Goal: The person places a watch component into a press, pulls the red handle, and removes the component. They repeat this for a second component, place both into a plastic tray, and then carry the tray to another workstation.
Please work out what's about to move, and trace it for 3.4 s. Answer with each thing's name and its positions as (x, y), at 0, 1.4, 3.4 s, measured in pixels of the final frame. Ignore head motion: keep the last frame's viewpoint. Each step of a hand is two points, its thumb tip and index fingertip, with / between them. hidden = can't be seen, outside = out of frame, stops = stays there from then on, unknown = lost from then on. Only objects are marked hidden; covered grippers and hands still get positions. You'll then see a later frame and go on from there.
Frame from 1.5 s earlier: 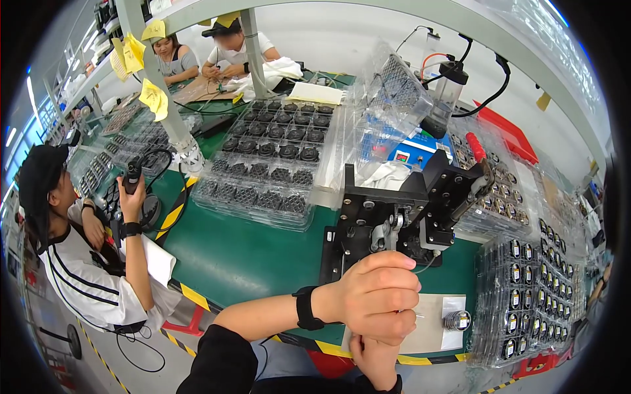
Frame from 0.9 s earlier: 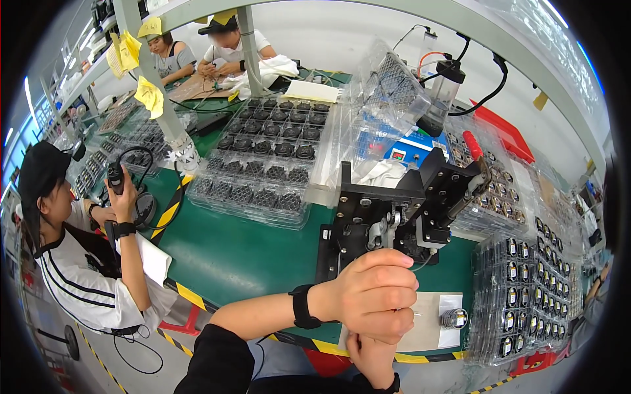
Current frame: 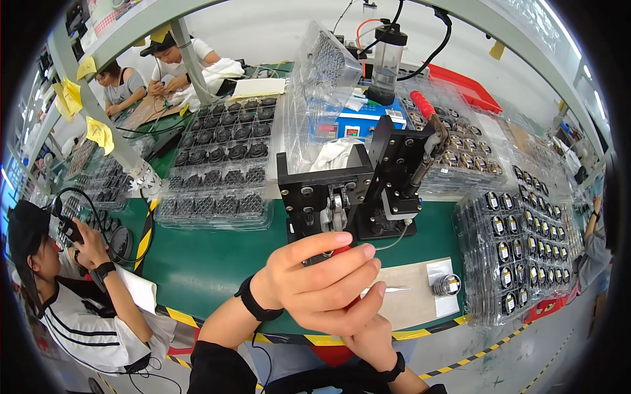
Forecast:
left hand: (369, 298)/(373, 290) (348, 306)/(353, 265) (364, 314)/(363, 260)

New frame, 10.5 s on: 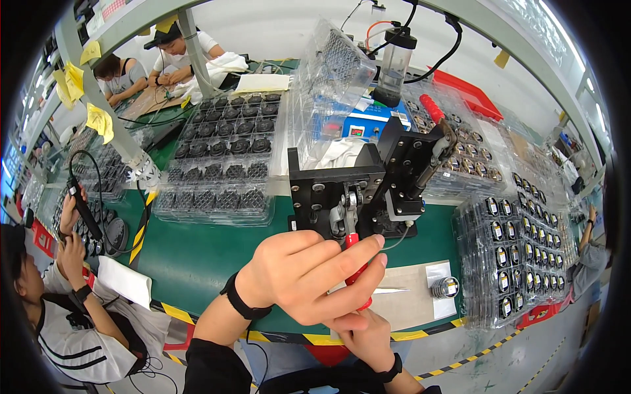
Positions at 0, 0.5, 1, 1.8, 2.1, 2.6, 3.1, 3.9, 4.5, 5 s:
red press handle: (357, 274) (356, 274) (357, 271) (337, 127) (337, 127) (337, 127) (337, 127) (337, 127) (298, 243) (366, 246)
round black watch component: hidden hidden hidden hidden hidden (366, 273) (381, 300) (378, 298) (371, 301) (415, 309)
round black watch component: hidden hidden hidden (323, 300) (323, 300) (313, 290) (318, 279) (328, 259) hidden hidden
left hand: (375, 319)/(373, 259) (368, 331)/(372, 269) (371, 312)/(371, 265) (322, 223)/(291, 138) (309, 297)/(309, 279) (311, 306)/(314, 284) (316, 270)/(301, 239) (262, 205)/(267, 195) (343, 243)/(351, 243) (310, 307)/(307, 281)

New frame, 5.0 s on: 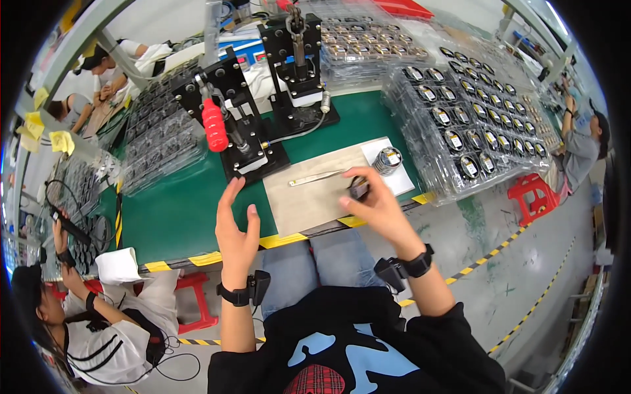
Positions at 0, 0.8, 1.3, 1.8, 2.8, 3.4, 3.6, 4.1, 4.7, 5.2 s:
round black watch component: (359, 188) (395, 158) (396, 159) (398, 163) (390, 166) (398, 165) (396, 165) (383, 152) (387, 157) (390, 161)
left hand: (250, 209)/(235, 182) (256, 219)/(247, 196) (258, 221)/(251, 199) (258, 221)/(252, 199) (265, 222)/(265, 211) (271, 219)/(268, 207) (276, 220)/(271, 210) (280, 217)/(273, 207) (284, 218)/(274, 206) (284, 221)/(273, 207)
right hand: (348, 195)/(345, 178) (392, 170)/(395, 147) (395, 170)/(397, 149) (395, 175)/(392, 155) (392, 180)/(388, 161) (401, 179)/(395, 160) (401, 176)/(395, 158) (384, 162)/(382, 135) (305, 215)/(309, 212) (303, 215)/(314, 218)

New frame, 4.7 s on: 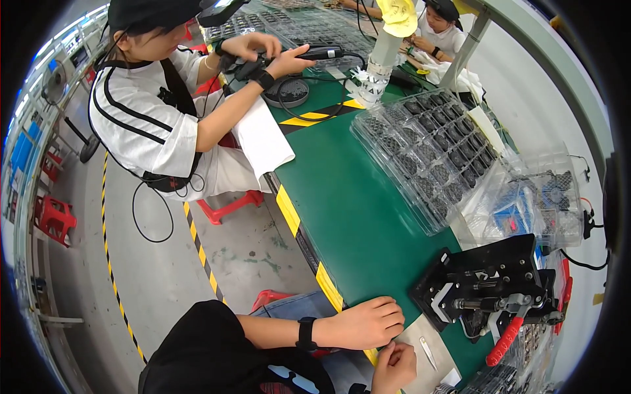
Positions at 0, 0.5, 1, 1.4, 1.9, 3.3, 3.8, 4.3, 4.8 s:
left hand: (388, 337)/(397, 326) (385, 340)/(397, 328) outside outside outside outside (384, 311)/(414, 319) (368, 300)/(399, 298) (368, 287)/(392, 286)
right hand: (389, 346)/(394, 350) (391, 347)/(391, 358) (499, 377)/(485, 378) (499, 392)/(489, 392) (503, 374)/(504, 377) (485, 366)/(487, 352) outside/(353, 393) (311, 383)/(327, 381) (312, 383)/(326, 382)

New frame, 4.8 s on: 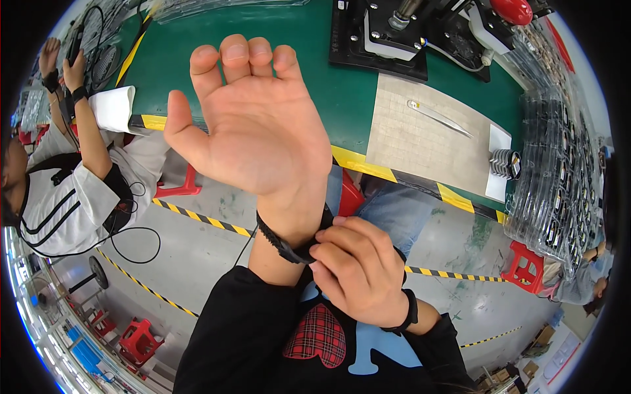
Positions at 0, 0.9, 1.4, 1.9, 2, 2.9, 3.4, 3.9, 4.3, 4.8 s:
red press handle: (512, 10) (512, 10) (512, 10) (512, 10) (512, 10) outside hidden hidden hidden hidden
round black watch component: hidden hidden hidden hidden hidden hidden hidden hidden (419, 118) (472, 150)
left hand: (176, 98)/(207, 66) (358, 74)/(365, 58) (276, 48)/(295, 29) (284, 53)/(287, 41) (322, 58)/(326, 49) (452, 42)/outside unknown
right hand: (321, 256)/(321, 246) (325, 247)/(329, 233) (309, 235)/(315, 218) (298, 240)/(298, 225) (307, 241)/(308, 224) (410, 193)/(414, 175) (391, 92)/(413, 60) (366, 59)/(395, 43) (425, 129)/(435, 106) (475, 165)/(483, 145)

